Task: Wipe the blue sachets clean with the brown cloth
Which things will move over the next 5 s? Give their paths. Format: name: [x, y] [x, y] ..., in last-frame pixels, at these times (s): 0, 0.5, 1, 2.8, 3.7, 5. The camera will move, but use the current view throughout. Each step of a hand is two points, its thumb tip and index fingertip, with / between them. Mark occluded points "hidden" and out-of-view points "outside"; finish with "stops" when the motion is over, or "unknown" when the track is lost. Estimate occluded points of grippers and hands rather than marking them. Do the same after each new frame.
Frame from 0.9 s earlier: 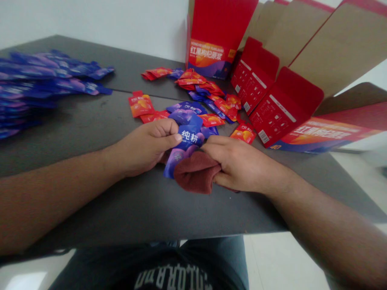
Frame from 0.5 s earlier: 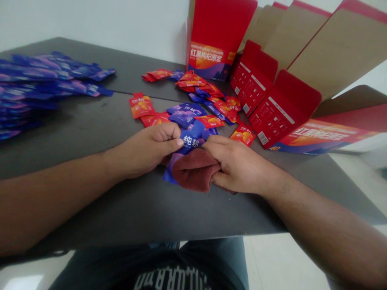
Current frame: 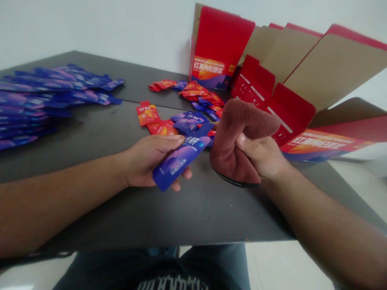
brown cloth: [237, 141] [233, 159] [237, 152] [208, 151] [193, 184] [198, 170]
blue sachet: [181, 159] [175, 175] hidden [189, 168] [191, 151] [192, 148]
left hand: [187, 141]/[190, 147] [196, 155]/[193, 167] unknown
right hand: [232, 134]/[224, 133] [231, 167]/[206, 143] [227, 150]/[220, 142] [213, 161]/[210, 154] [205, 178]/[199, 173] [209, 171]/[205, 166]

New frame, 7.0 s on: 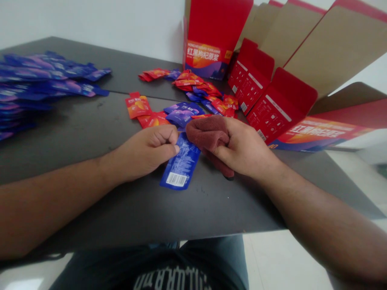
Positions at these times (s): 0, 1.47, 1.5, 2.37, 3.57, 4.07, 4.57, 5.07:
brown cloth: [208, 135] [191, 161] [189, 166] [192, 166] [197, 153] [182, 184] [186, 179] [210, 132]
blue sachet: [182, 163] [184, 137] [184, 139] [180, 145] [176, 163] [184, 144] [183, 144] [181, 160]
left hand: [176, 148]/[170, 151] [179, 142]/[170, 142] [179, 142]/[169, 142] [177, 142]/[168, 141] [178, 145]/[171, 147] [178, 143]/[170, 147] [176, 142]/[169, 145] [179, 148]/[171, 149]
right hand: [209, 144]/[201, 128] [199, 167]/[197, 161] [198, 168]/[197, 162] [205, 162]/[203, 157] [205, 160]/[204, 155] [195, 175]/[193, 171] [197, 172]/[195, 166] [209, 143]/[204, 129]

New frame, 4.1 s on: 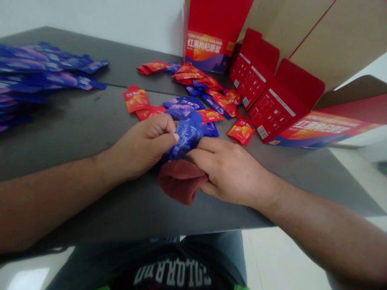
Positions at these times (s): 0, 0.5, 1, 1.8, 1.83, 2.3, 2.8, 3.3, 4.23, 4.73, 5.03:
brown cloth: [181, 180] [186, 174] [211, 127] [188, 165] [191, 158] [192, 156] [198, 147] [208, 130] [204, 136] [220, 122] [215, 126]
blue sachet: [184, 139] [183, 139] [181, 155] [186, 136] [185, 134] [185, 131] [175, 156] [181, 155] [177, 159] [175, 134] [144, 101]
left hand: [178, 138]/[170, 142] [176, 137]/[168, 140] [179, 143]/[171, 144] [178, 140]/[171, 142] [178, 140]/[171, 142] [178, 138]/[169, 140] [180, 139]/[170, 138] [179, 141]/[170, 142] [180, 142]/[171, 141] [170, 123]/[162, 125] [130, 89]/[125, 93]
right hand: [195, 171]/[193, 166] [197, 167]/[195, 162] [209, 138]/[205, 124] [201, 162]/[200, 158] [201, 161]/[200, 156] [200, 161]/[198, 155] [208, 153]/[204, 146] [211, 142]/[206, 131] [209, 146]/[206, 137] [213, 128]/[212, 118] [211, 134]/[204, 120]

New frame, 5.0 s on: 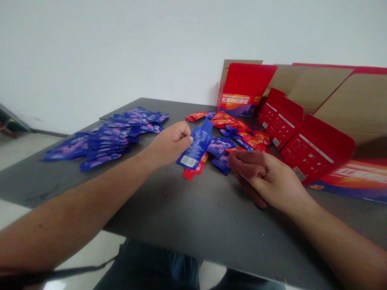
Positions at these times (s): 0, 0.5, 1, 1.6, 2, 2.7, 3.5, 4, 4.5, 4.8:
brown cloth: [247, 166] [243, 170] [244, 172] [255, 163] [262, 157] [262, 156] [248, 173] [254, 163] [243, 169] [239, 173]
blue sachet: [196, 146] [175, 141] [163, 132] hidden hidden hidden hidden hidden hidden hidden
blue sachet: [218, 149] [218, 149] [218, 149] [218, 149] [218, 149] [218, 149] [222, 175] [225, 179] [223, 185] [221, 187]
left hand: [190, 139]/[187, 142] [169, 145]/[169, 148] [159, 140]/[162, 142] [172, 140]/[172, 141] [196, 139]/[196, 138] [212, 133]/[210, 135] [220, 168]/[215, 171] [221, 174]/[213, 176] stops
right hand: [242, 172]/[237, 161] [243, 176]/[234, 163] [244, 177]/[236, 169] unknown

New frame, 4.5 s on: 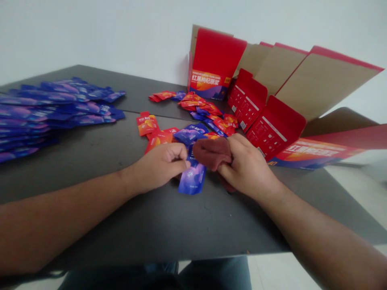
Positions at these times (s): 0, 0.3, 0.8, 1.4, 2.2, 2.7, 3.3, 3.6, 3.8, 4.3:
brown cloth: [212, 154] [209, 158] [206, 161] [210, 157] [208, 161] [202, 172] [205, 166] [208, 160] [201, 174] [208, 160]
blue sachet: [193, 173] [190, 176] [188, 180] [189, 178] [189, 180] [186, 184] [188, 181] [188, 178] [185, 184] [188, 178]
right hand: [217, 164]/[216, 161] [213, 166]/[213, 161] [214, 168]/[212, 163] [215, 166]/[213, 161] [215, 169]/[214, 165] [214, 173]/[213, 169] [215, 172]/[212, 167] [216, 170]/[213, 165] [214, 174]/[211, 170] [215, 169]/[214, 164]

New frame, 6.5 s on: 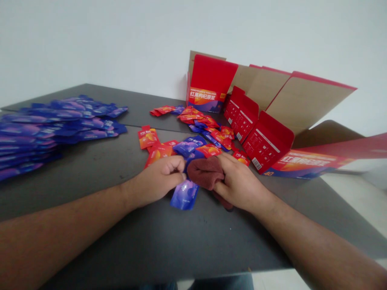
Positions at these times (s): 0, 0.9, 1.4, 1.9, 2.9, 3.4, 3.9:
brown cloth: [206, 172] [200, 186] [204, 175] hidden [206, 171] [204, 173] [207, 170]

